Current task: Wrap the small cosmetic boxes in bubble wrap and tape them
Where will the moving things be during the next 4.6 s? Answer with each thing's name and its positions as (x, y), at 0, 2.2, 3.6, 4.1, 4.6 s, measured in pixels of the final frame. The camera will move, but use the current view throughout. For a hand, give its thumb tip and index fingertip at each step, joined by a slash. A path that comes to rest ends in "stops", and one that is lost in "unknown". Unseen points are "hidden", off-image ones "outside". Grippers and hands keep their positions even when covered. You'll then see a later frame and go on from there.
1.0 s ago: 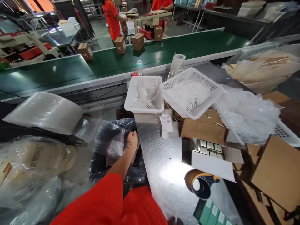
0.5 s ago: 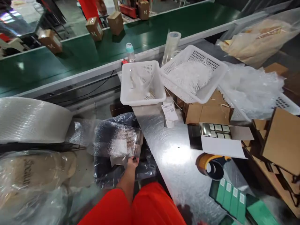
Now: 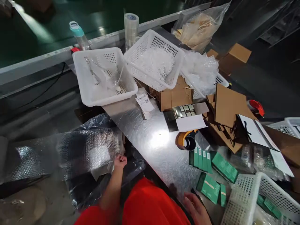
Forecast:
bubble wrap strip: (80, 152) (174, 156) (162, 155) (149, 145) (141, 146)
black utility knife: (197, 196) (197, 196) (206, 193) (174, 156) (154, 144)
left hand: (122, 152)/(122, 152) (162, 161)/(160, 141) (141, 153)/(141, 136) (145, 150)/(144, 135) (145, 150)/(143, 132)

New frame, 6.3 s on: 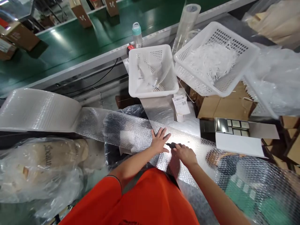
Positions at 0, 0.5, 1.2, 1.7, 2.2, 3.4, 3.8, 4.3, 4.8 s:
black utility knife: (175, 146) (179, 148) (181, 149) (182, 149) (185, 150) stops
left hand: (169, 152)/(170, 134) (165, 150)/(167, 133) (172, 154)/(171, 134) (165, 150)/(166, 132) (163, 150)/(164, 131) (139, 140)/(144, 143) (132, 138)/(134, 137) unknown
right hand: (175, 149)/(176, 147) (179, 151)/(180, 149) (180, 151)/(180, 147) (181, 152)/(181, 146) (184, 153)/(185, 150) (187, 153)/(189, 151) (186, 154)/(189, 153) stops

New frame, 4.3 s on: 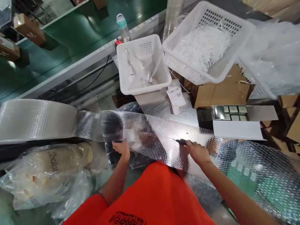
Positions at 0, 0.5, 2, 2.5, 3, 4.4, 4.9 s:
bubble wrap strip: (164, 138) (163, 138) (162, 138) (161, 138) (160, 139) (153, 136) (148, 130)

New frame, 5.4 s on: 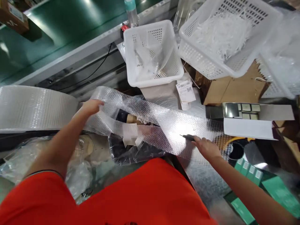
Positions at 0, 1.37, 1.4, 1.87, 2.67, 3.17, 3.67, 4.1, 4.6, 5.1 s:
bubble wrap strip: (148, 119) (152, 121) (152, 121) (149, 122) (148, 123) (138, 123) (143, 130) (152, 143) (176, 147) (181, 143)
black utility knife: (191, 138) (193, 138) (193, 138) (193, 138) (192, 138) (191, 138) (197, 151) (221, 188) stops
left hand: (108, 104)/(109, 105) (165, 132)/(160, 124) (163, 132)/(157, 125) (164, 127)/(158, 123) (150, 123)/(152, 122) (131, 119)/(132, 118) unknown
right hand: (193, 142)/(197, 140) (193, 142)/(195, 141) (193, 142)/(195, 141) (193, 142)/(196, 141) (193, 141)/(196, 141) (193, 142)/(196, 141) (198, 156)/(200, 154) (196, 156)/(194, 150) (212, 159)/(211, 160) (216, 155)/(216, 156)

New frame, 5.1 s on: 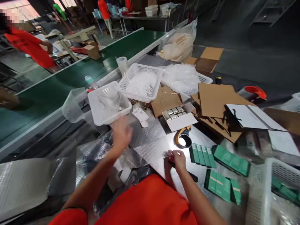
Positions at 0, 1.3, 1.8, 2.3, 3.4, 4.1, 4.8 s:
bubble wrap strip: (150, 153) (153, 155) (140, 154) (124, 149) (120, 146) (118, 145) (116, 145)
small shiny olive cosmetic box: hidden hidden hidden (190, 165) (158, 150) (159, 146) (158, 150)
left hand: (130, 130)/(126, 120) (155, 165)/(156, 158) (155, 160)/(156, 149) (149, 154)/(154, 150) (146, 153)/(150, 144) (146, 154)/(150, 144) (143, 152)/(146, 149)

